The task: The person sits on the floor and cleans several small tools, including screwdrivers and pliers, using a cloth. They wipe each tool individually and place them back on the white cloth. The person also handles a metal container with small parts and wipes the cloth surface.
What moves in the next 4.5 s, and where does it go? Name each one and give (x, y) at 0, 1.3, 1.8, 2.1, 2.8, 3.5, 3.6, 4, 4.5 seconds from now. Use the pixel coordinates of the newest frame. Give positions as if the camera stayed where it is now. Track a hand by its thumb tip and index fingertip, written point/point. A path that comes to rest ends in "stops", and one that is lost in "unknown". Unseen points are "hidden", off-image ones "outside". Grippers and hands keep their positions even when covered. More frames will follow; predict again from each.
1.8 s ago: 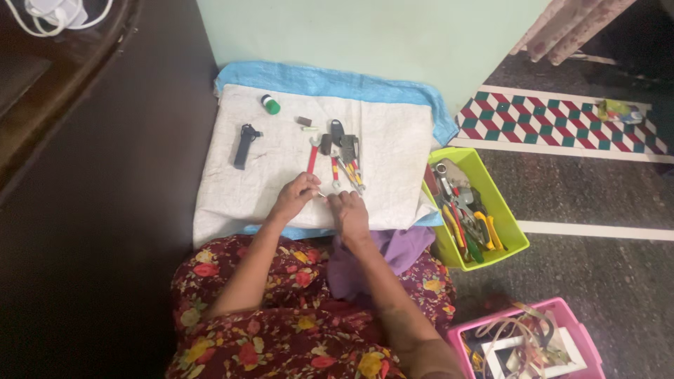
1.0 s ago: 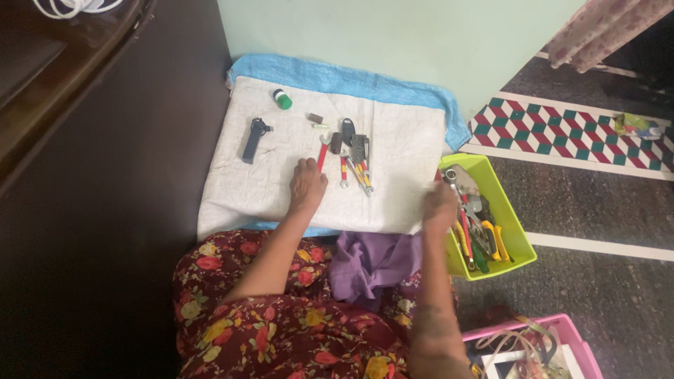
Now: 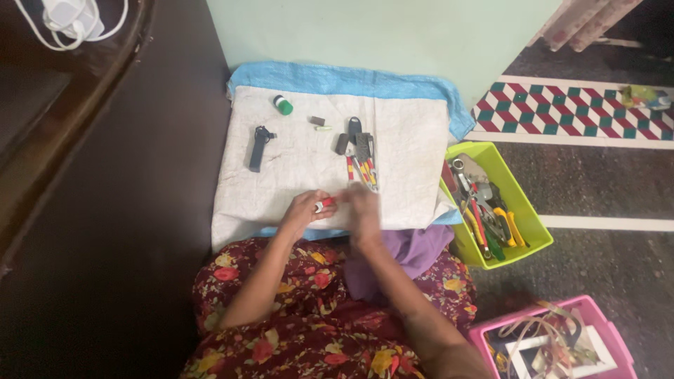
large red-handled spanner: (325, 203) (348, 193) (340, 198) (348, 193) (342, 195) (357, 194) (362, 190) (368, 179) (366, 175)
small striped rag: hidden (379, 191) (374, 189) (370, 188) (363, 185) (377, 184) (379, 183) (387, 182) (387, 180)
left hand: (319, 192)/(327, 197) (328, 205)/(337, 192) (331, 207)/(328, 200) (328, 204)/(327, 194) (329, 206)/(324, 181) (342, 197)/(343, 192) (348, 194)/(348, 189) (356, 177)/(356, 169) (350, 177)/(349, 170)
right hand: (355, 194)/(349, 190) (382, 192)/(384, 181) (355, 202)/(347, 191) (339, 204)/(334, 195) (362, 193)/(355, 181) (373, 196)/(371, 191) (379, 193)/(378, 186) (382, 182)/(384, 176) (382, 179)/(389, 167)

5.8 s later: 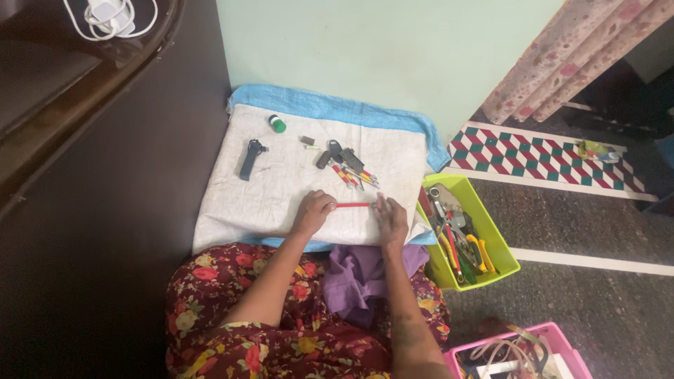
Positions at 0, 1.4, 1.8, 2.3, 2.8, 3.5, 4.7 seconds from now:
small striped rag: (379, 208) hidden hidden (367, 202) (377, 202) (349, 212) (346, 215)
right hand: (396, 208)/(390, 201) (343, 215)/(340, 204) (360, 212)/(361, 206) (368, 207)/(369, 197) (387, 195)/(381, 189) (365, 192)/(357, 195) (353, 188)/(351, 193)

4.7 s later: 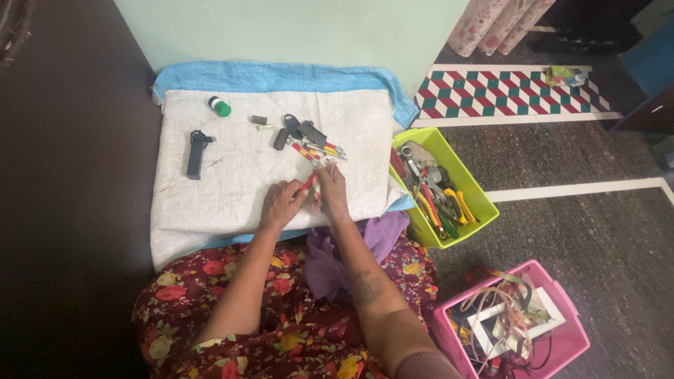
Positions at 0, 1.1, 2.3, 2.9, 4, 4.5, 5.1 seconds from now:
grey metal plate: (313, 134) (313, 134) (313, 134) (313, 134) (362, 153) stops
black oval piece: (292, 125) (292, 125) (292, 125) (292, 125) (292, 125) (290, 121) (306, 154)
small striped rag: (317, 194) (304, 199) hidden (377, 188) (359, 193) hidden hidden
left hand: (307, 191)/(301, 190) (300, 183)/(298, 184) (299, 183)/(299, 180) (296, 179)/(295, 178) (297, 179)/(296, 179) (296, 178)/(296, 177) (282, 170)/(278, 161)
right hand: (319, 164)/(319, 169) (303, 176)/(296, 173) (316, 186)/(311, 174) (380, 150)/(378, 148) (363, 160)/(368, 155) (295, 133)/(302, 109) (310, 153)/(312, 144)

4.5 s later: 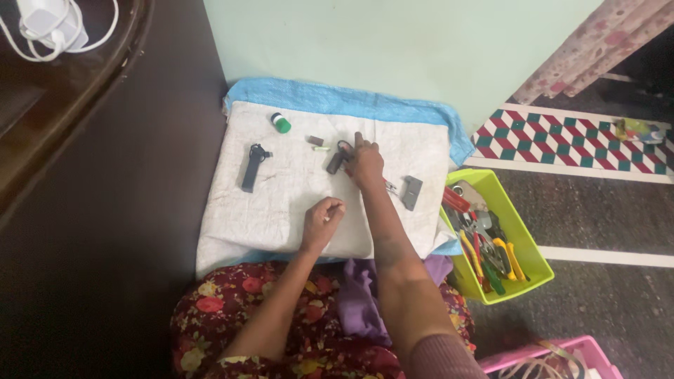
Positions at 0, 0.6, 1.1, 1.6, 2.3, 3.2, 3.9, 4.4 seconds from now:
grey metal plate: (411, 192) (411, 192) (416, 190) (394, 205) (371, 228) (370, 219) (366, 214) (354, 217)
black oval piece: (345, 149) (358, 186) (373, 215) (374, 221) (361, 224) (363, 211) stops
small striped rag: hidden hidden hidden (402, 247) hidden (382, 256) hidden hidden
left hand: (343, 207)/(343, 206) (330, 197)/(327, 187) (344, 205)/(342, 200) (358, 229)/(361, 219) (354, 226)/(353, 217) (353, 225)/(355, 215) (352, 224)/(355, 214) (348, 224)/(350, 207)
right hand: (347, 160)/(357, 138) (361, 185)/(364, 177) (406, 196)/(418, 189) (395, 211)/(395, 205) (375, 225)/(380, 214) (378, 215)/(377, 211) (366, 219)/(375, 204) (359, 214)/(371, 198)

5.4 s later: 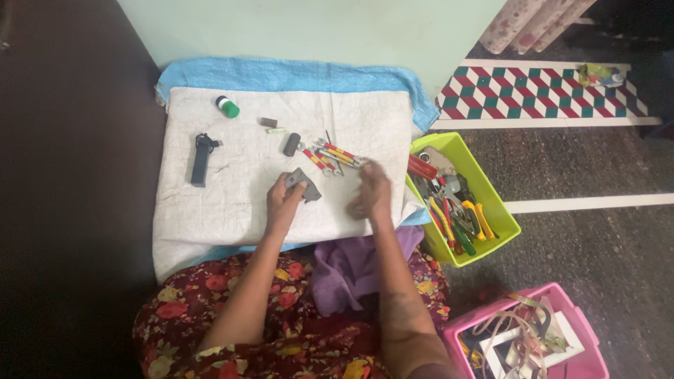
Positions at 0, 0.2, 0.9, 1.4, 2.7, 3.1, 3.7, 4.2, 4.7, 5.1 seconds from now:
grey metal plate: (301, 184) (299, 184) (304, 187) (309, 198) (325, 196) (340, 194) (313, 217) hidden hidden hidden
small striped rag: (359, 203) (370, 189) (379, 181) stops
red plastic fitting: (422, 167) (422, 167) (429, 155) (330, 173) (338, 178) (357, 182) (322, 187) (319, 190) (351, 188) (442, 226)
black plastic handle: (201, 159) (201, 159) (201, 159) (201, 159) (247, 159) (300, 186) (302, 191) (310, 186) (332, 201) (419, 243)
left hand: (304, 183)/(302, 179) (301, 181)/(299, 176) (301, 177)/(298, 164) (301, 175)/(300, 167) (250, 170)/(240, 162) (291, 189)/(301, 194) (301, 199)/(302, 189) (305, 198)/(301, 192) (320, 214)/(321, 207) (298, 204)/(299, 197)
right hand: (369, 167)/(362, 160) (378, 164)/(387, 150) (437, 162)/(432, 153) (336, 186)/(339, 170) (330, 189)/(335, 176) (348, 198)/(351, 178) (306, 204)/(319, 180) (303, 202)/(323, 178) (335, 206)/(352, 176) (422, 248)/(448, 214)

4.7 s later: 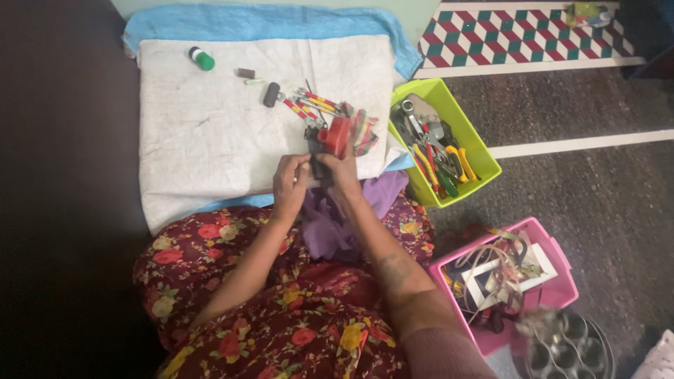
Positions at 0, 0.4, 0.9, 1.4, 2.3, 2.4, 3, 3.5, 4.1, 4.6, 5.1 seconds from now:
red plastic fitting: (336, 137) (426, 169) (550, 242) hidden hidden hidden hidden hidden hidden hidden hidden
black plastic handle: (317, 151) (403, 186) hidden hidden hidden hidden hidden hidden hidden hidden hidden
round steel container of small parts: (567, 347) (567, 347) (567, 347) (567, 347) (511, 300) (513, 299) (504, 269) (390, 62) (336, 44) stops
bunch of small red-and-yellow spanners: (311, 105) (311, 105) (311, 105) (311, 105) (311, 105) (311, 105) (311, 105) (311, 105) (311, 105) (290, 97) (278, 107)
left hand: (306, 163)/(306, 157) (283, 156)/(284, 148) (281, 155)/(281, 150) (281, 157)/(281, 152) (279, 157)/(278, 153) (279, 157)/(279, 154) (231, 134)/(231, 130) (230, 128)/(230, 123) stops
right hand: (320, 156)/(336, 126) (407, 192)/(432, 158) (544, 250)/(567, 228) (530, 250)/(537, 245) (547, 257)/(552, 250) (547, 255)/(551, 248) (534, 227)/(535, 219) (427, 82)/(427, 74) (343, 73)/(341, 61) (294, 110)/(281, 95) (287, 99)/(267, 81)

